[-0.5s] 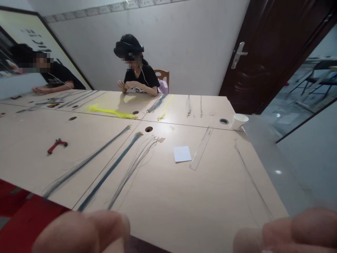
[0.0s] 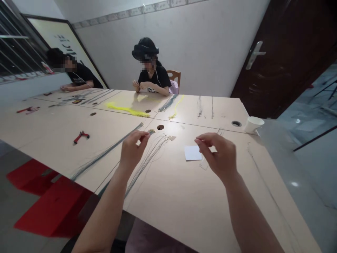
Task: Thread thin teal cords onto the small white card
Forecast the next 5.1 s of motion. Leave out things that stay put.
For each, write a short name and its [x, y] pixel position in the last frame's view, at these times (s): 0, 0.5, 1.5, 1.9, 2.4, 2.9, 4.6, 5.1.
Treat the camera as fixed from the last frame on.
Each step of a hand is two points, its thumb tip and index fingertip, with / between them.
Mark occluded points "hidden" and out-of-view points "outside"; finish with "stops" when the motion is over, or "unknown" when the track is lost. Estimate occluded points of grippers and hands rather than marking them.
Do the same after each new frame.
single thin teal cord: hidden hidden hidden hidden hidden [165, 145] hidden [169, 194]
left hand: [148, 138]/[149, 137] [142, 165]/[143, 162] [131, 182]/[133, 174] [130, 184]/[131, 175] [136, 187]/[135, 174] [145, 191]/[143, 174] [141, 172]/[139, 156] [180, 138]/[184, 135]
right hand: [200, 143]/[198, 143] [182, 143]/[181, 145] [174, 137]/[173, 137] [173, 137]/[172, 138] [175, 133]/[174, 134] [178, 119]/[178, 120] unknown

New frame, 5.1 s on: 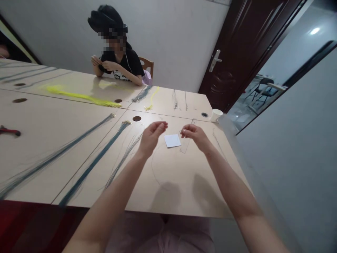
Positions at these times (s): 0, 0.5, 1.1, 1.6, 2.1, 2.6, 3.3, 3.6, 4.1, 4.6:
single thin teal cord: [156, 179] [167, 188] [169, 186] [170, 185] stops
left hand: [164, 125]/[166, 124] [175, 139]/[176, 139] [174, 141]/[175, 142] stops
right hand: [184, 129]/[184, 130] [179, 139]/[179, 139] [178, 141]/[178, 141] [178, 141]/[178, 143] stops

